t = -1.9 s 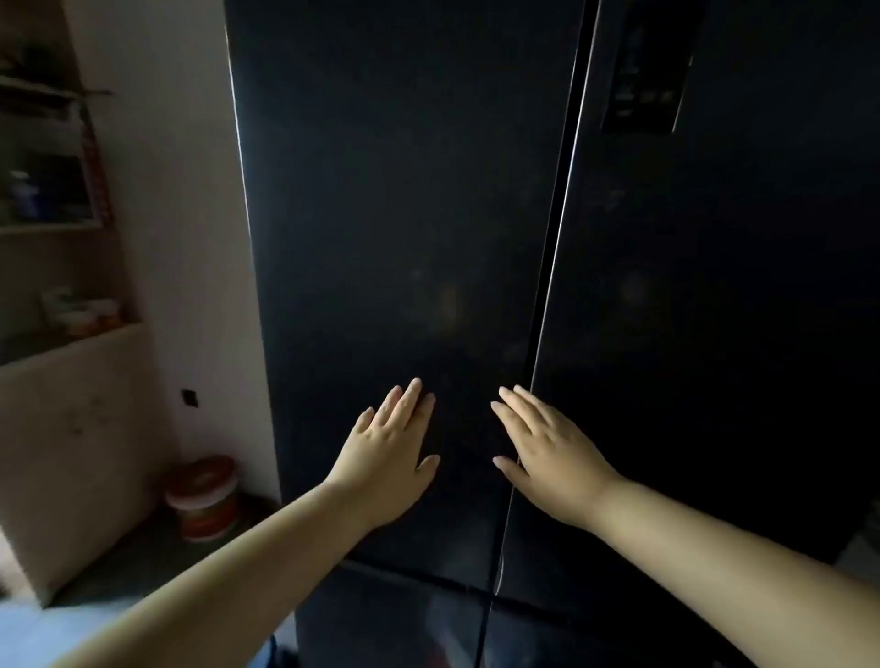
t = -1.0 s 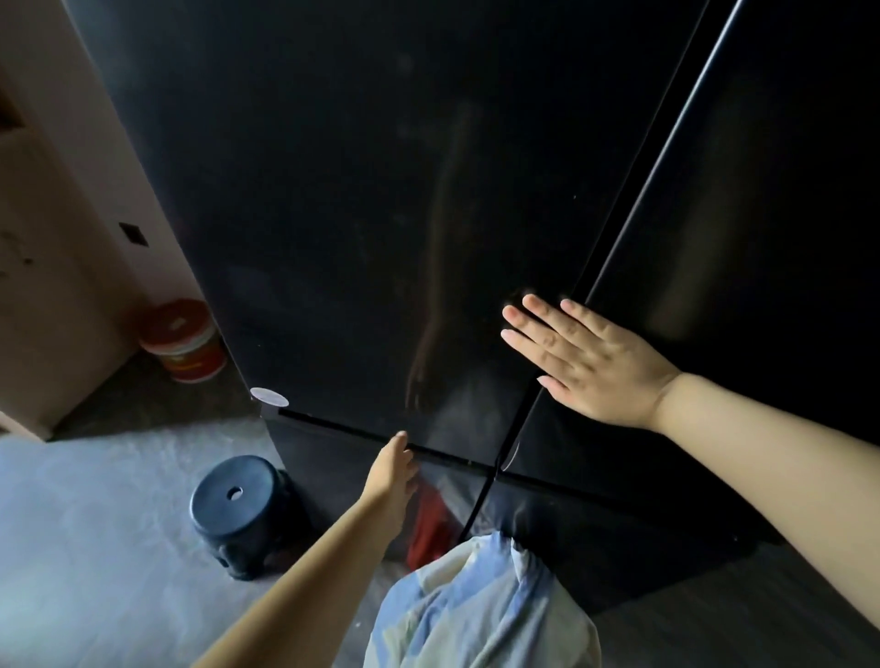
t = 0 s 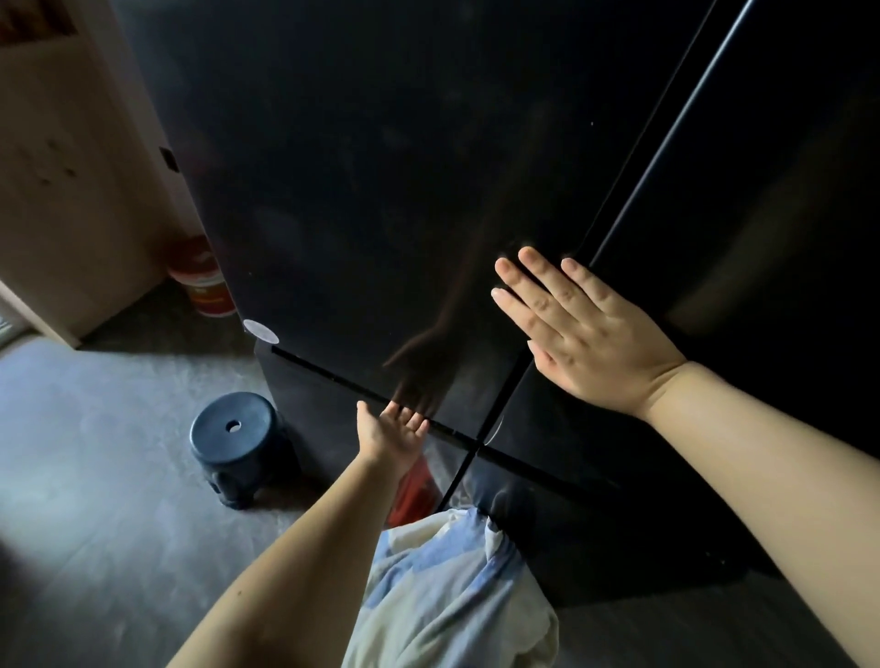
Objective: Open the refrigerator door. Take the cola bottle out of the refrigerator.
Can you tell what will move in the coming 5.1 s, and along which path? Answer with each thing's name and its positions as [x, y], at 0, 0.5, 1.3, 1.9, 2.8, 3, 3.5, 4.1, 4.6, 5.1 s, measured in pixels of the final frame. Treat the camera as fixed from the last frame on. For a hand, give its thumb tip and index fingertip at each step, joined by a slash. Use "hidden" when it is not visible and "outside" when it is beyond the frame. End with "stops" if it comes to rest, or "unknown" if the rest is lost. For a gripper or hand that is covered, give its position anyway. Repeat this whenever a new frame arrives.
black upper-left refrigerator door: [406, 158] [383, 179] [368, 195] [347, 146] outside outside outside outside hidden hidden
left hand: [367, 398]/[410, 395] [372, 398]/[411, 405] [358, 407]/[403, 420] [370, 405]/[396, 434] [506, 319]/[581, 269] [506, 329]/[580, 273] [432, 415]/[434, 375] [88, 541]/[178, 442] outside/[16, 560] outside
right hand: [526, 325]/[499, 271] [520, 328]/[495, 275] [490, 374]/[483, 301] [460, 414]/[519, 339] [467, 398]/[539, 317] [478, 411]/[540, 323] [479, 478]/[485, 374] [350, 553]/[338, 457] [181, 620]/[130, 532] [33, 592]/[3, 501]

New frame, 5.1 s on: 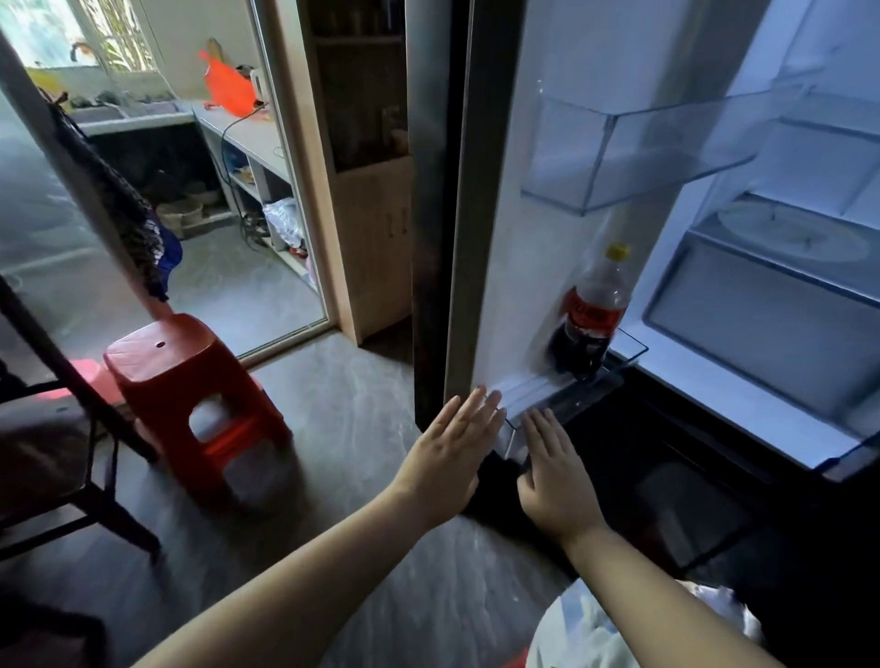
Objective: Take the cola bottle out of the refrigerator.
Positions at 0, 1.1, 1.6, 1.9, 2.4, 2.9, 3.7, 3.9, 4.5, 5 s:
black upper-left refrigerator door: [577, 186] [530, 144] [534, 143] [532, 152] stops
cola bottle with red label: [593, 317] [593, 317] [593, 317] [559, 321] [563, 324] [570, 315] [557, 321] [555, 322] [561, 321] [520, 318]
yellow bottle cap: [617, 251] [617, 251] [617, 251] [586, 251] [584, 281] [608, 247] [586, 249] [586, 248] [601, 251] [554, 251]
left hand: [472, 472]/[492, 411] [444, 377]/[435, 322] [462, 394]/[462, 339] [456, 394]/[463, 340] [458, 395]/[464, 340] [457, 397]/[464, 341] [528, 357]/[499, 305] [558, 352]/[524, 304] [596, 338]/[561, 292] [538, 346]/[516, 295]
right hand: [528, 467]/[526, 411] [502, 398]/[508, 349] [542, 296]/[573, 251] [543, 286]/[576, 228] [540, 317]/[563, 256] [551, 283]/[591, 213] [551, 302]/[587, 214] [554, 296]/[590, 211] [579, 278]/[615, 209] [532, 297]/[562, 208]

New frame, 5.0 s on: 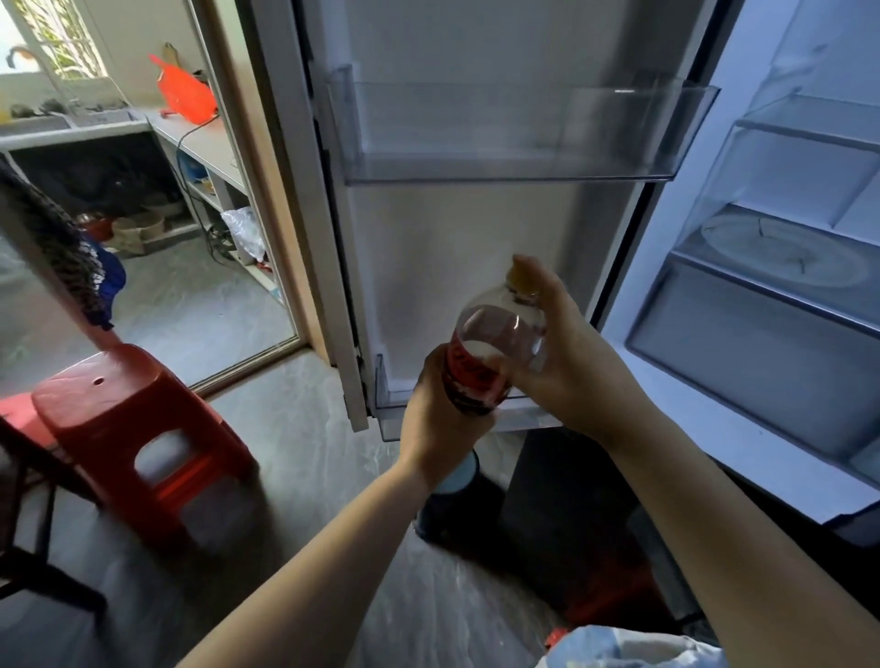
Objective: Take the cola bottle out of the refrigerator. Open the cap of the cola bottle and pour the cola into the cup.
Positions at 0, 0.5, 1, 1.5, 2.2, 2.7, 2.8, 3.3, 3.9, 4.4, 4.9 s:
cola bottle with red label: [491, 348] [174, 391] outside outside outside outside outside hidden hidden hidden hidden
yellow bottle cap: [524, 278] [103, 296] outside outside outside hidden hidden hidden hidden hidden hidden
left hand: [501, 408]/[470, 350] [224, 458]/[146, 405] outside outside outside outside outside unknown
right hand: [484, 363]/[516, 252] [98, 422]/[91, 270] outside outside outside unknown

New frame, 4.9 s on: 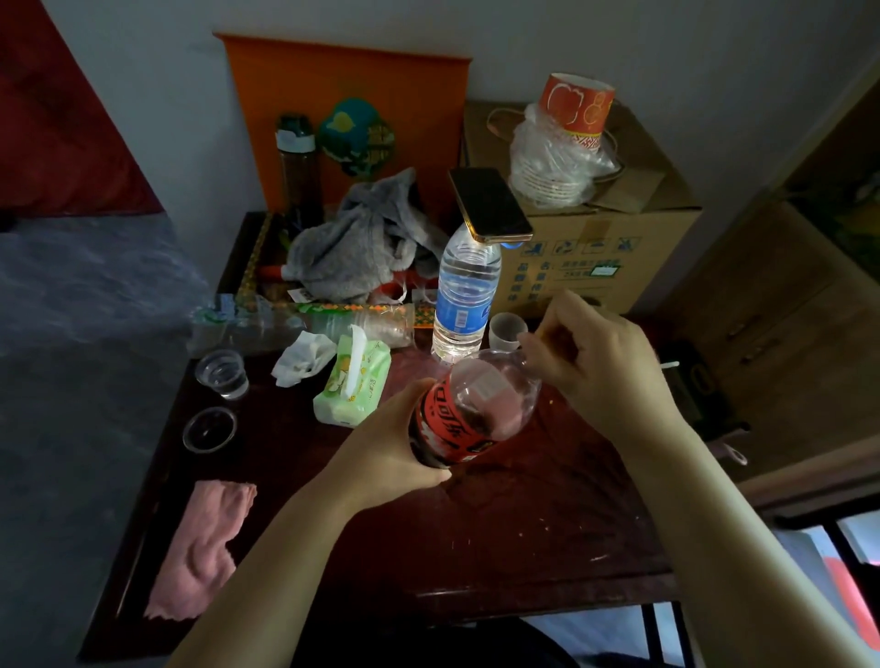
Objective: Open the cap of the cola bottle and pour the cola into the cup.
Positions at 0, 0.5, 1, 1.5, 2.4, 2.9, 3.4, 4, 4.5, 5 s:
cola bottle with red label: [470, 408] [475, 400] [477, 399] [480, 401] [474, 406] [473, 408] [481, 399] [481, 393] [493, 385] [480, 390]
yellow bottle cap: hidden hidden hidden hidden hidden [559, 370] [573, 353] [576, 337] [580, 327] [621, 328]
left hand: [451, 476]/[451, 389] [447, 451]/[452, 382] [447, 449]/[459, 384] [444, 458]/[460, 386] [438, 461]/[449, 389] [438, 462]/[448, 391] [447, 450]/[456, 384] [450, 450]/[454, 381] [464, 442]/[464, 374] [457, 449]/[449, 386]
right hand: [516, 334]/[553, 342] [545, 316]/[575, 339] [547, 318]/[583, 345] [555, 328]/[584, 355] [538, 356]/[559, 354] [571, 359]/[574, 335] [566, 369]/[565, 308] [568, 345]/[567, 286] [578, 339]/[567, 311] [611, 339]/[604, 321]

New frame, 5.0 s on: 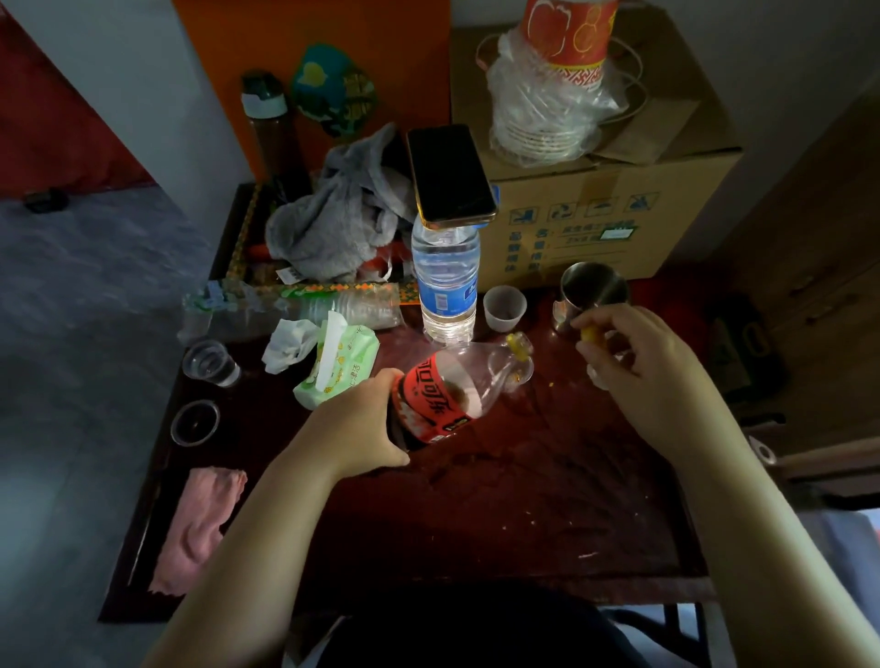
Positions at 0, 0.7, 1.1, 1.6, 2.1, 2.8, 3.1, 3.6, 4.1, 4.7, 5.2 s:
cola bottle with red label: [443, 393] [432, 402] [434, 403] [432, 401] [429, 400] [425, 402] [424, 403] [419, 403] [423, 401] [427, 399] [429, 397]
yellow bottle cap: [591, 333] [608, 409] [608, 418] stops
left hand: [413, 458]/[410, 389] [412, 456]/[407, 394] [416, 457]/[407, 395] [412, 453]/[403, 393] [408, 451]/[396, 394] [405, 453]/[393, 394] [403, 453]/[394, 396] [398, 457]/[387, 392] [402, 454]/[392, 391] [406, 451]/[396, 395] [407, 450]/[399, 396]
right hand: [578, 346]/[571, 324] [593, 418]/[598, 403] [595, 425]/[597, 409] [597, 426]/[598, 410] [595, 426]/[595, 411] [596, 427]/[598, 412] [595, 428]/[597, 412] [591, 430]/[593, 414] [594, 430]/[596, 414] stops

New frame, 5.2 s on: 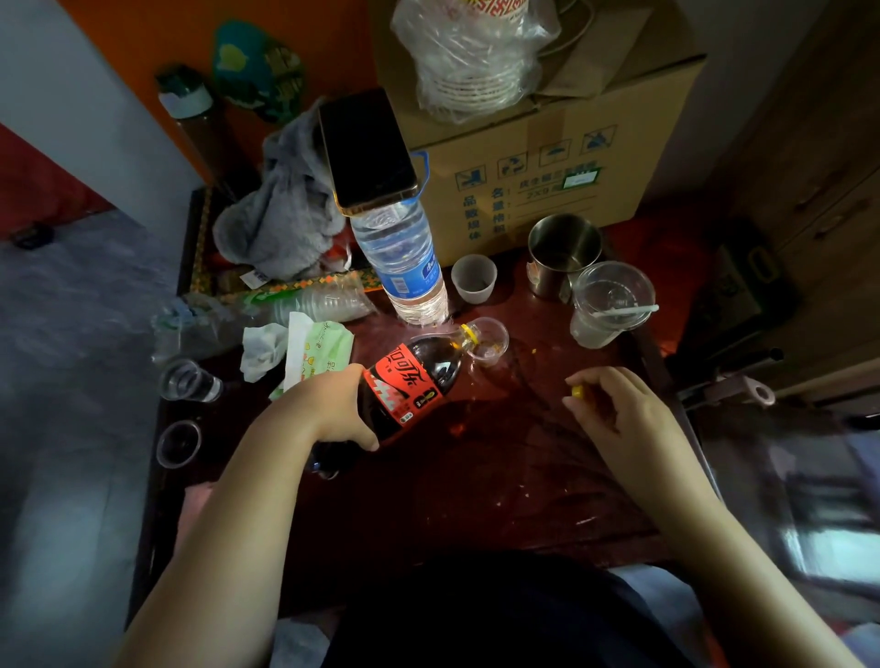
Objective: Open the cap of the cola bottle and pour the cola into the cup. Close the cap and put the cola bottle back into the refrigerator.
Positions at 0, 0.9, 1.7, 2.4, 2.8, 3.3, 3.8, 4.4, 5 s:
cola bottle with red label: [397, 388] [399, 379] [399, 421] [308, 526] outside outside outside hidden hidden
yellow bottle cap: [577, 390] [572, 384] [457, 347] [336, 568] outside hidden hidden hidden hidden
left hand: [379, 447]/[367, 391] [390, 439]/[376, 367] [397, 496]/[368, 412] [266, 595]/[286, 501] outside/[305, 644] outside outside unknown
right hand: [566, 402]/[568, 384] [560, 395]/[561, 378] [450, 369]/[441, 328] [326, 583]/[325, 519] outside unknown

